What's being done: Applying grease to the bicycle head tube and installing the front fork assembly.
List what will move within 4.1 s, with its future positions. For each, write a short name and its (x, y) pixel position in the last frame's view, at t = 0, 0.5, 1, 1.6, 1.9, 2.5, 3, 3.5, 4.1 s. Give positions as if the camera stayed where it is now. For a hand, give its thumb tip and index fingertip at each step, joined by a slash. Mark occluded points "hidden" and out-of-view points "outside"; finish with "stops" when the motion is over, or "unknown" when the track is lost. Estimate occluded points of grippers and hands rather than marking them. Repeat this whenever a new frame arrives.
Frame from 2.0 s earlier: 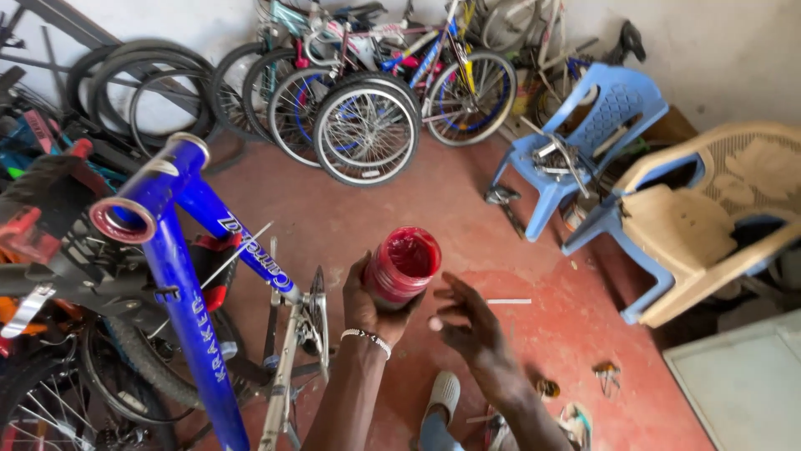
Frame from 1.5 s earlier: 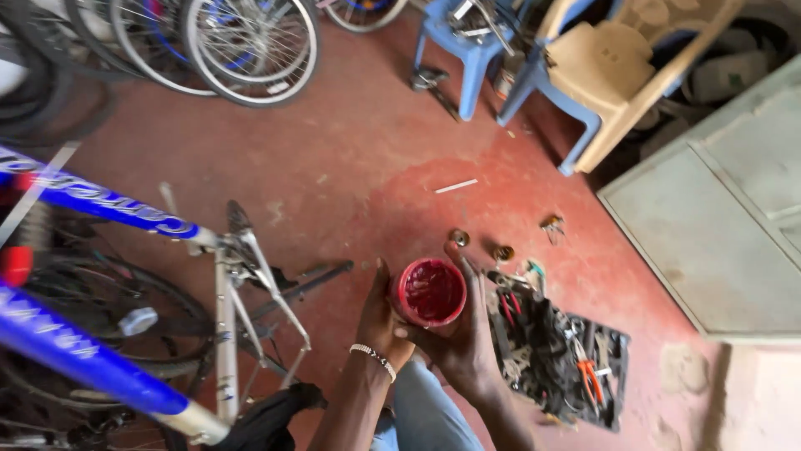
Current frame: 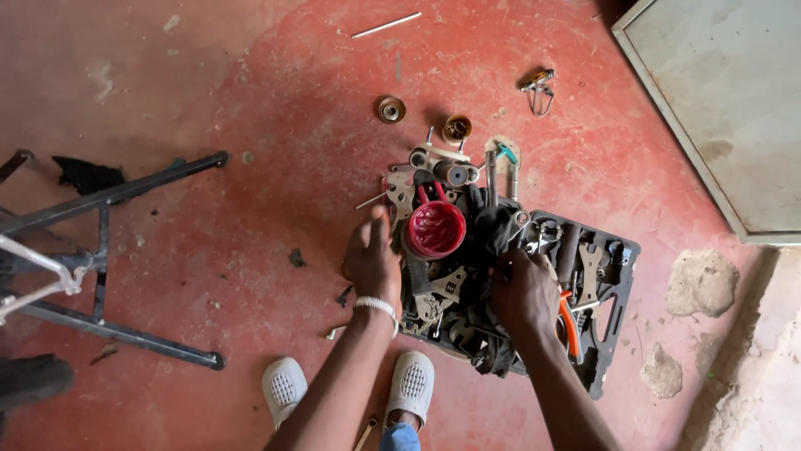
black rag: (496, 257) (407, 366) (229, 274) (203, 114) (234, 116) (316, 122) (346, 148) stops
left hand: (376, 207)/(382, 216) (398, 377)/(419, 348) (171, 209)/(181, 221) (159, 64)/(187, 67) (182, 56)/(203, 70) (295, 93)/(300, 93) (346, 92)/(349, 97) (362, 100)/(363, 106) (366, 98)/(367, 109)
right hand: (489, 275)/(504, 259) (444, 422)/(432, 381) (66, 241)/(88, 235) (147, 83)/(160, 80) (190, 77)/(211, 83) (328, 96)/(330, 97) (379, 104)/(380, 106) (384, 95)/(384, 105) (377, 109)/(379, 109)

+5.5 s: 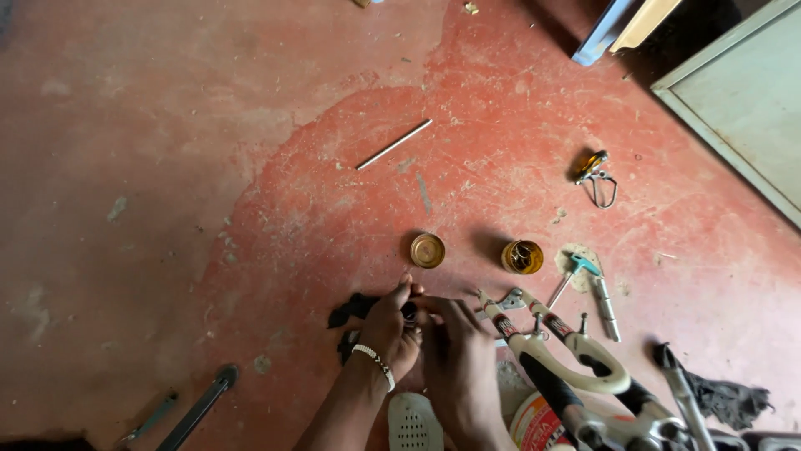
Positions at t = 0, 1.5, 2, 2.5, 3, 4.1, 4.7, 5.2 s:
white bicycle suspension fork: (595, 401) outside hidden hidden hidden hidden hidden hidden

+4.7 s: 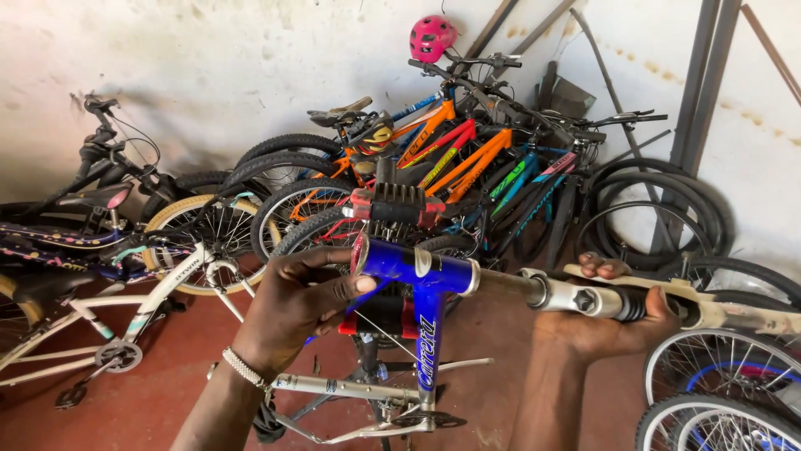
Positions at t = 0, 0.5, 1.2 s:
white bicycle suspension fork: (595, 301) (567, 300) (561, 294)
right hand: (664, 298)/(638, 274) (641, 298)/(625, 274) (621, 295)/(598, 277)

